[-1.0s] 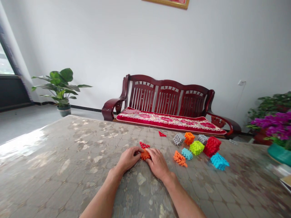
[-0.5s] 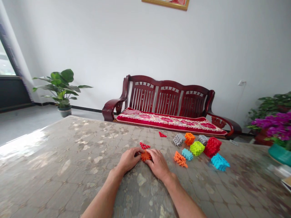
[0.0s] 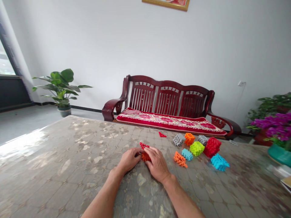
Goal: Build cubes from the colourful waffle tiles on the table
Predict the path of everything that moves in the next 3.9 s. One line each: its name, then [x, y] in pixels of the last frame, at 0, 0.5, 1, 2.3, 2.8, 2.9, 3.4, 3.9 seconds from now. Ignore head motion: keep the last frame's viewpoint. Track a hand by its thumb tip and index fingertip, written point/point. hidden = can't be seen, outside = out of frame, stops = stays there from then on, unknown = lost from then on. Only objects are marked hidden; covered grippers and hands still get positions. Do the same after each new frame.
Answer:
stack of orange square waffle tiles: [145, 156] [144, 158] [146, 154] hidden [173, 150] stops
red triangular waffle tile: [162, 135] [162, 135] [162, 135] [162, 135] [158, 137] [157, 137] [154, 139] [146, 144]
left hand: [139, 157]/[145, 154] [129, 149]/[134, 147] stops
right hand: [149, 160]/[144, 149] [147, 159]/[141, 154] [146, 161]/[141, 159] [171, 151]/[168, 152] [160, 140]/[159, 135] [159, 139]/[159, 134] [158, 141]/[155, 141] [149, 148]/[145, 142]

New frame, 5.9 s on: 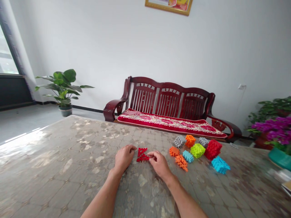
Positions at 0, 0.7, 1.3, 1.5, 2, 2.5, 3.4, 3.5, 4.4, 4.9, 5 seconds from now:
red triangular waffle tile: [142, 151] [139, 153] [144, 157] [145, 155] [146, 160] [144, 159] [146, 158] [146, 157] [152, 151] [150, 151] [148, 152]
red triangular waffle tile: [144, 157] [142, 157] [147, 159] [147, 159] [149, 160] [148, 159] [149, 159] [149, 158] [155, 151] [153, 149] [151, 150]
left hand: [131, 151]/[136, 150] [131, 151]/[135, 150] [132, 151]/[135, 150] [131, 151]/[135, 150] [131, 151]/[135, 150] [131, 151]/[135, 150] [132, 151]/[135, 150] [132, 151]/[135, 150] [132, 151]/[135, 150] [138, 151]/[141, 150] [142, 152]/[145, 151]
right hand: [151, 160]/[147, 156] [145, 155]/[140, 151] [150, 155]/[144, 152] [152, 154]/[146, 153] [153, 161]/[145, 157] [146, 161]/[143, 157] [148, 162]/[145, 158] [148, 160]/[145, 157] [156, 154]/[154, 149] [154, 152]/[152, 149] [152, 152]/[150, 149]

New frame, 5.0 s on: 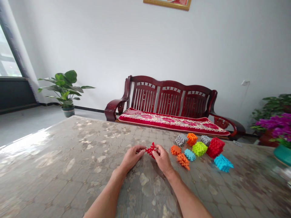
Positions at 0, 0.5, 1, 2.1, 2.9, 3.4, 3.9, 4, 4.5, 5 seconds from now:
red triangular waffle tile: [152, 149] [150, 152] [152, 151] [152, 149] [150, 150] [148, 153] [148, 153] [148, 153] [148, 153] [150, 151]
right hand: [153, 151]/[151, 147] [152, 153]/[150, 150] [155, 151]/[154, 149] [153, 150]/[155, 149] [151, 153]/[148, 149] [150, 154]/[146, 151] [151, 154]/[148, 153] [151, 154]/[148, 153] [151, 154]/[148, 153] [152, 152]/[148, 148]

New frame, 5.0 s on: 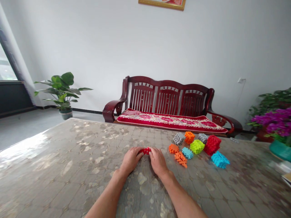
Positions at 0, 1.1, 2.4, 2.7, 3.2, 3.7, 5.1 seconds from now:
red triangular waffle tile: [145, 151] [146, 149] [145, 151] [176, 144] [205, 163] [204, 163] [204, 161]
red triangular waffle tile: [148, 150] [148, 148] [148, 151] [178, 143] [208, 165] [207, 164] [206, 161]
left hand: [144, 153]/[146, 151] [144, 152]/[146, 151] [142, 147]/[139, 157] [144, 151]/[146, 154] stops
right hand: [151, 152]/[147, 147] [152, 151]/[150, 145] [148, 155]/[145, 150] [182, 148]/[179, 143] [209, 168]/[206, 163] [207, 166]/[208, 160] [207, 165]/[204, 161]

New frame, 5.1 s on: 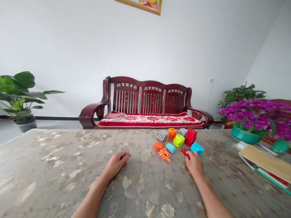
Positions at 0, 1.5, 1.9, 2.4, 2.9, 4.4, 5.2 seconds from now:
pile of orange waffle tiles: [165, 154] [165, 154] [165, 154] [165, 154] [165, 154] [163, 155] [142, 155]
left hand: [128, 155]/[130, 157] [125, 155]/[128, 155] [120, 157]/[121, 149] [123, 157]/[122, 149] [124, 157]/[123, 150] [123, 157]/[122, 150] [121, 157]/[122, 151]
right hand: [188, 156]/[185, 153] [178, 164]/[175, 168] [176, 164]/[173, 169] [175, 163]/[172, 167] [175, 160]/[173, 164] [164, 158]/[163, 151] [140, 160]/[139, 153]

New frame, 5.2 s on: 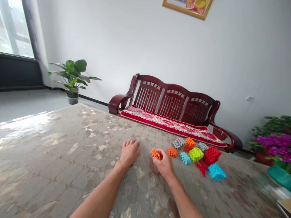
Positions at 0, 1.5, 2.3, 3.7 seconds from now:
pile of orange waffle tiles: [156, 154] [143, 149] stops
orange triangular waffle tile: hidden [153, 146] [152, 147] [159, 151]
left hand: [138, 148]/[139, 143] [139, 142]/[139, 145] [134, 139]/[134, 134] [133, 141]/[133, 134]
right hand: [154, 157]/[154, 151] [154, 148]/[157, 140] [155, 147]/[153, 142] [170, 154]/[172, 143]

